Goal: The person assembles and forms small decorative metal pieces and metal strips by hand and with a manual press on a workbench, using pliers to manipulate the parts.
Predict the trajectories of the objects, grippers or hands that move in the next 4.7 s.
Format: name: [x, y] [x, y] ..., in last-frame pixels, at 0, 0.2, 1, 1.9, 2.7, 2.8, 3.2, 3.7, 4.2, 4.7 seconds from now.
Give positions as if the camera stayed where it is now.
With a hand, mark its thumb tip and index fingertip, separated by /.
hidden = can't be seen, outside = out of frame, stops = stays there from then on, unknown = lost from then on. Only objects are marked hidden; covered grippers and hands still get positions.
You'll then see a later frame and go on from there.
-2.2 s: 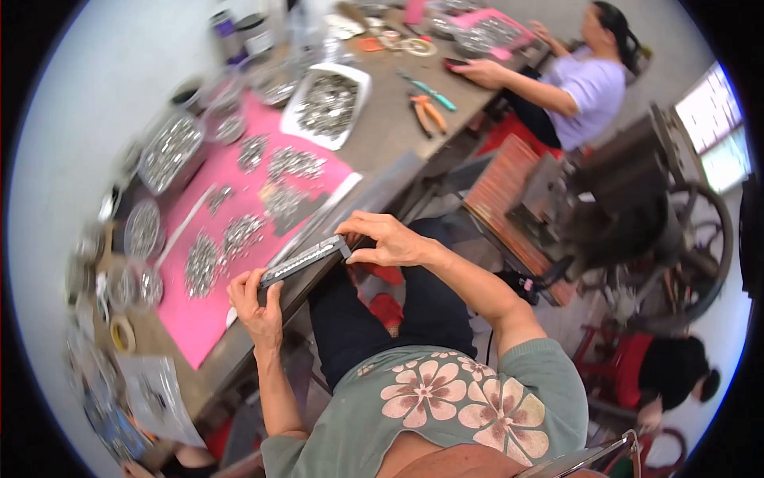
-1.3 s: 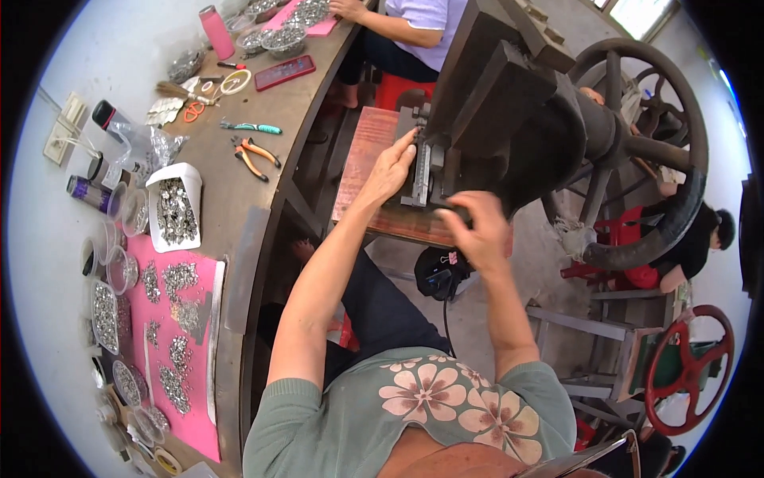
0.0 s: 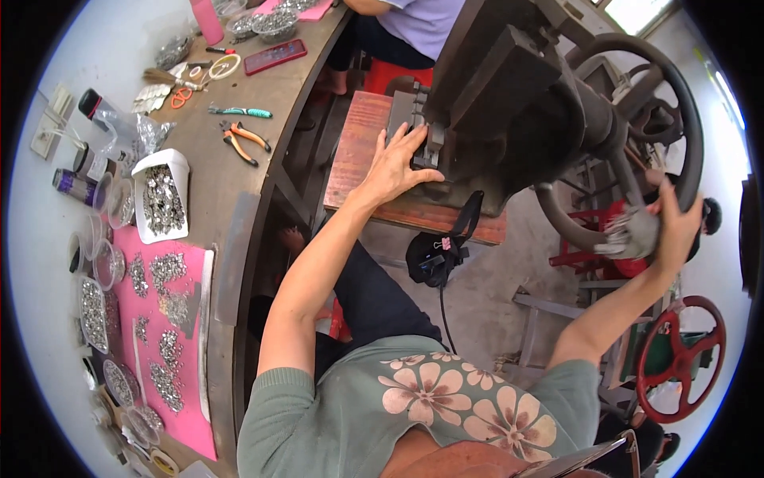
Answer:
slotted steel jig base: [429, 149] [431, 147] [431, 157] [245, 322] [218, 348] [218, 348] [217, 352] [213, 361] [212, 361] [213, 355]
narrow steel jig cover bar: [433, 147] [435, 145] [435, 153] [241, 319] [215, 345] [215, 346] [219, 413] [211, 419] stops
large dark spoked press handwheel: [616, 141] [619, 143] [618, 144] [540, 266] stops
right hand: [665, 175]/[672, 178] [685, 130]/[685, 123] [694, 114]/[701, 100] [260, 284]/[233, 288] [234, 327]/[205, 318] [231, 328]/[204, 317] [227, 331]/[204, 319] [224, 331]/[204, 319] [201, 317]/[194, 323] [200, 259]/[198, 257]

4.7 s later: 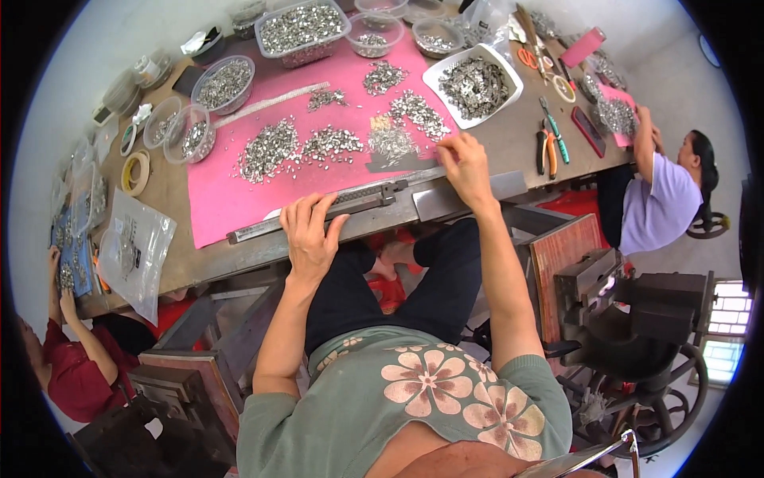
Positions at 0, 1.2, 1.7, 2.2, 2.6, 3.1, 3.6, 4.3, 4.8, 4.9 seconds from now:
left hand: [345, 215]/[333, 194] [363, 186]/[362, 182] [363, 197]/[360, 190] [367, 191]/[360, 183] [340, 198]/[338, 193] [349, 194]/[345, 188] [352, 193]/[347, 184] [342, 192]/[343, 185] stops
right hand: [441, 147]/[442, 144] [395, 183]/[398, 179] [397, 179]/[397, 174] [432, 140]/[440, 141] [410, 162]/[415, 160] [372, 197]/[372, 191] [441, 139]/[442, 136] [440, 158]/[441, 151] [402, 179]/[405, 176] [389, 189]/[392, 185]

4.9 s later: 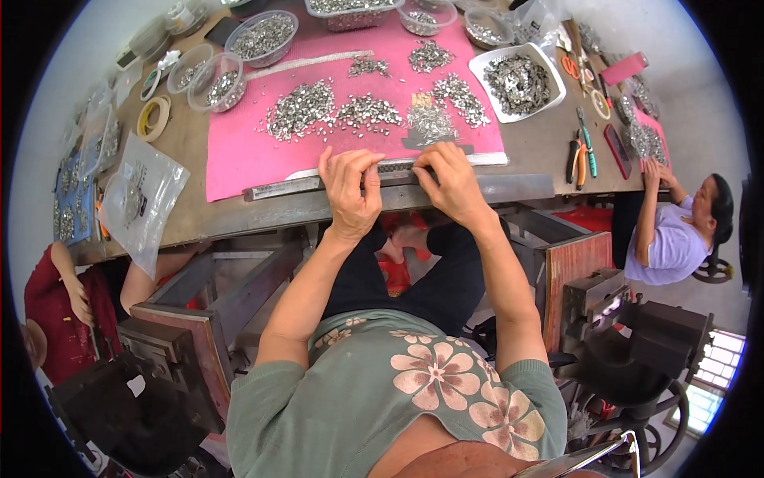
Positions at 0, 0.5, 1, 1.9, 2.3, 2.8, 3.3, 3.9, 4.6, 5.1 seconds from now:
slotted steel jig base: [390, 174] [391, 174] [380, 174] [371, 176] stops
left hand: [373, 164]/[377, 155] [372, 163]/[379, 153] [341, 155]/[320, 123] [333, 141]/[329, 136] [336, 142]/[333, 139] [327, 146]/[324, 142] [331, 164]/[328, 159] [348, 178]/[348, 170] [323, 137]/[322, 132] [325, 138]/[322, 132]
right hand: [419, 168]/[424, 164] [419, 166]/[420, 160] [422, 161]/[424, 157] [344, 135]/[344, 131] [367, 162]/[368, 156] [363, 164]/[363, 160] [338, 132]/[342, 127] [372, 175]/[375, 169] [343, 127]/[340, 121] [343, 125]/[341, 119]

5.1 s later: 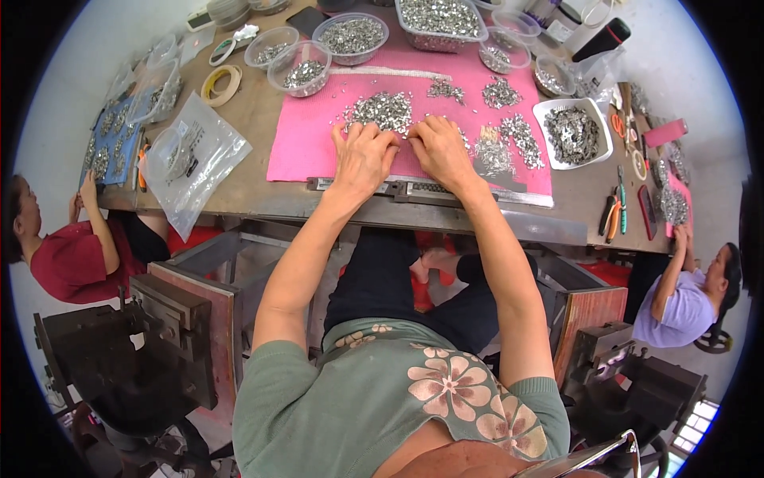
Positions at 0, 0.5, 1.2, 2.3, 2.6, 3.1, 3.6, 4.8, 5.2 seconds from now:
left hand: [393, 148]/[392, 142] [393, 145]/[392, 143] [424, 190]/[423, 185] [395, 159]/[392, 155] [399, 157]/[396, 152] [397, 155]/[395, 153] [397, 157]/[395, 155] [405, 158]/[409, 140] [388, 149]/[387, 142]
right hand: [412, 140]/[412, 134] [416, 146]/[418, 141] [453, 170]/[455, 166] [438, 174]/[438, 169] [416, 142]/[416, 138] [428, 152]/[433, 150] [439, 163]/[439, 158] [451, 192]/[453, 186] [423, 152]/[421, 147]

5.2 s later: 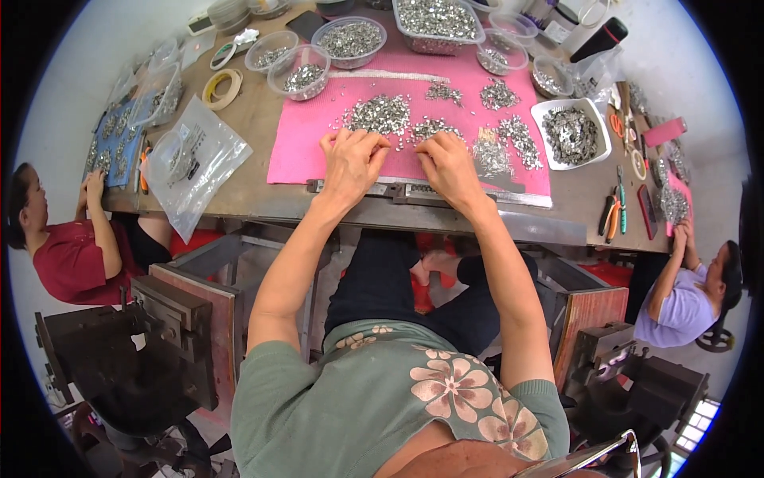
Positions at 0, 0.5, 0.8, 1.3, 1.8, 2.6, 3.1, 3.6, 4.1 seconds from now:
left hand: [386, 151]/[386, 145] [395, 152]/[389, 144] [390, 150]/[387, 146] [390, 150]/[387, 146] [398, 157]/[398, 153] [434, 190]/[436, 183] [403, 201]/[394, 184] [401, 208]/[394, 196] [407, 188]/[401, 159]
right hand: [421, 154]/[419, 149] [405, 143]/[404, 141] [414, 144]/[414, 140] [407, 148]/[410, 143] [431, 153]/[435, 150] [464, 192]/[464, 186] [469, 211]/[482, 193] [467, 219]/[483, 204] [470, 199]/[478, 180]

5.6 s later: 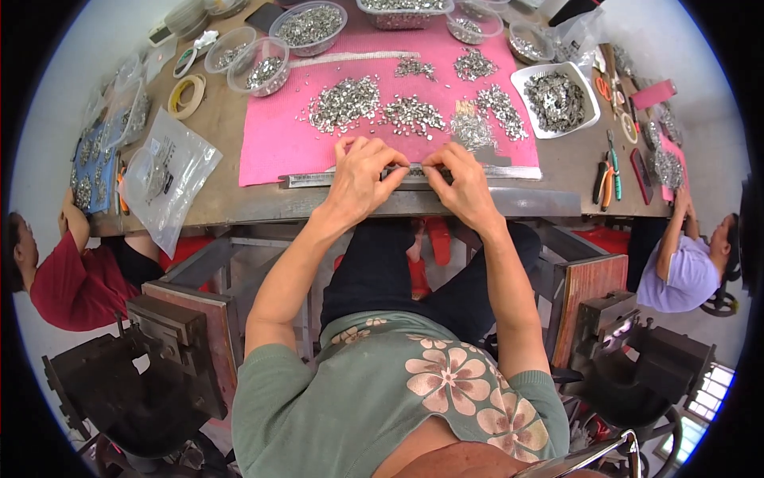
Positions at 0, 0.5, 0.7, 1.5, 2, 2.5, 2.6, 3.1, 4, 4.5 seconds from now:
left hand: [403, 170]/[400, 164] [406, 175]/[403, 168] [405, 176]/[403, 167] [408, 171]/[403, 166] [411, 168]/[405, 162] [404, 162]/[402, 158] [403, 162]/[403, 158] [419, 169]/[409, 156] [387, 147]/[384, 143] [385, 150]/[385, 146]
right hand: [429, 167]/[432, 161] [432, 145]/[432, 139] [433, 136]/[434, 132] [433, 162]/[436, 159] [426, 171]/[428, 168] [424, 173]/[424, 166] [424, 171]/[425, 166] [439, 160]/[437, 154] [446, 148]/[439, 140] [424, 146]/[426, 140]

